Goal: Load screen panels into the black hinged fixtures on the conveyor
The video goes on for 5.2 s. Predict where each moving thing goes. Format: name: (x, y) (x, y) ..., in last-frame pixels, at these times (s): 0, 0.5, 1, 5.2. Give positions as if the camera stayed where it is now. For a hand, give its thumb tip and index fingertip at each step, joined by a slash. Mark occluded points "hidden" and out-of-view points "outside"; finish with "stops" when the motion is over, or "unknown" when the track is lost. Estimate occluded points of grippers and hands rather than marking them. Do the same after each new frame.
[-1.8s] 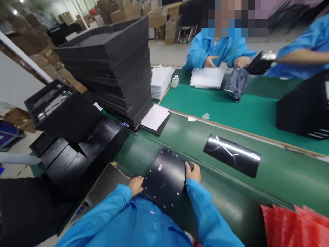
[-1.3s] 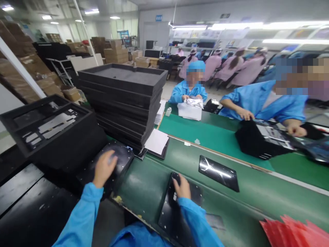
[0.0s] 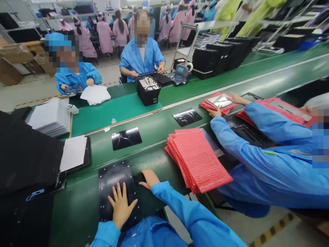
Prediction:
plain black hinged fixture: (117, 193) (114, 192) (114, 200) (110, 196)
flat metal pry tool: (139, 178) (135, 182) (151, 166) (151, 166)
left hand: (132, 196)/(123, 183) (132, 195)/(120, 181) (99, 210)/(94, 191) (97, 230)/(98, 208)
right hand: (138, 184)/(138, 173) (139, 185)/(136, 178) (122, 190)/(125, 183) unknown

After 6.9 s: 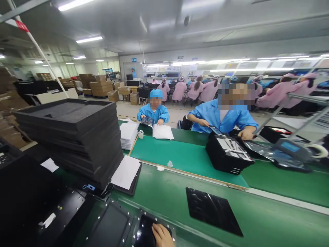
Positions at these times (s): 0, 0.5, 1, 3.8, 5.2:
plain black hinged fixture: (153, 235) (151, 246) outside outside hidden
black hinged fixture with torn white label: (51, 220) (51, 220) (51, 220) outside outside
glossy black screen panel: (151, 233) outside outside hidden hidden
right hand: (159, 235)/(151, 227) outside outside outside outside

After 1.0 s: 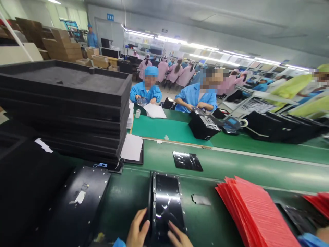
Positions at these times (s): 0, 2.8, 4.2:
plain black hinged fixture: (168, 206) (176, 200) hidden
black hinged fixture with torn white label: (80, 202) (145, 202) (173, 204)
flat metal pry tool: (202, 200) (202, 200) (188, 207)
right hand: (168, 225)/(164, 217) (159, 207)/(158, 201) (191, 212)/(186, 206)

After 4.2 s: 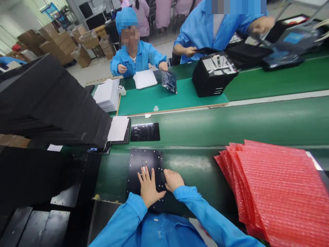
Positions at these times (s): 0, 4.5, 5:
glossy black screen panel: (145, 132) hidden (151, 179)

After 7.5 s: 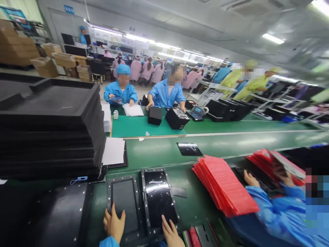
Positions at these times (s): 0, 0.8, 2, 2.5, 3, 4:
plain black hinged fixture: (59, 216) (59, 216) (62, 231) (66, 235) (154, 206) (155, 194)
left hand: (116, 209)/(109, 203) (165, 237)/(156, 216) (28, 234)/(14, 237) (46, 243)/(37, 242) (138, 202)/(135, 201) (164, 205)/(163, 192)

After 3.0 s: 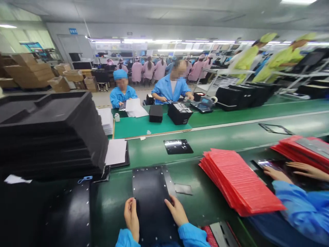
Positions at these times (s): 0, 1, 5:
plain black hinged fixture: (153, 202) (156, 191) (160, 197)
left hand: (134, 198)/(134, 198) (166, 202)/(165, 190) (152, 222)/(143, 209)
right hand: (164, 198)/(164, 194) (182, 198)/(170, 187) (180, 224)/(178, 214)

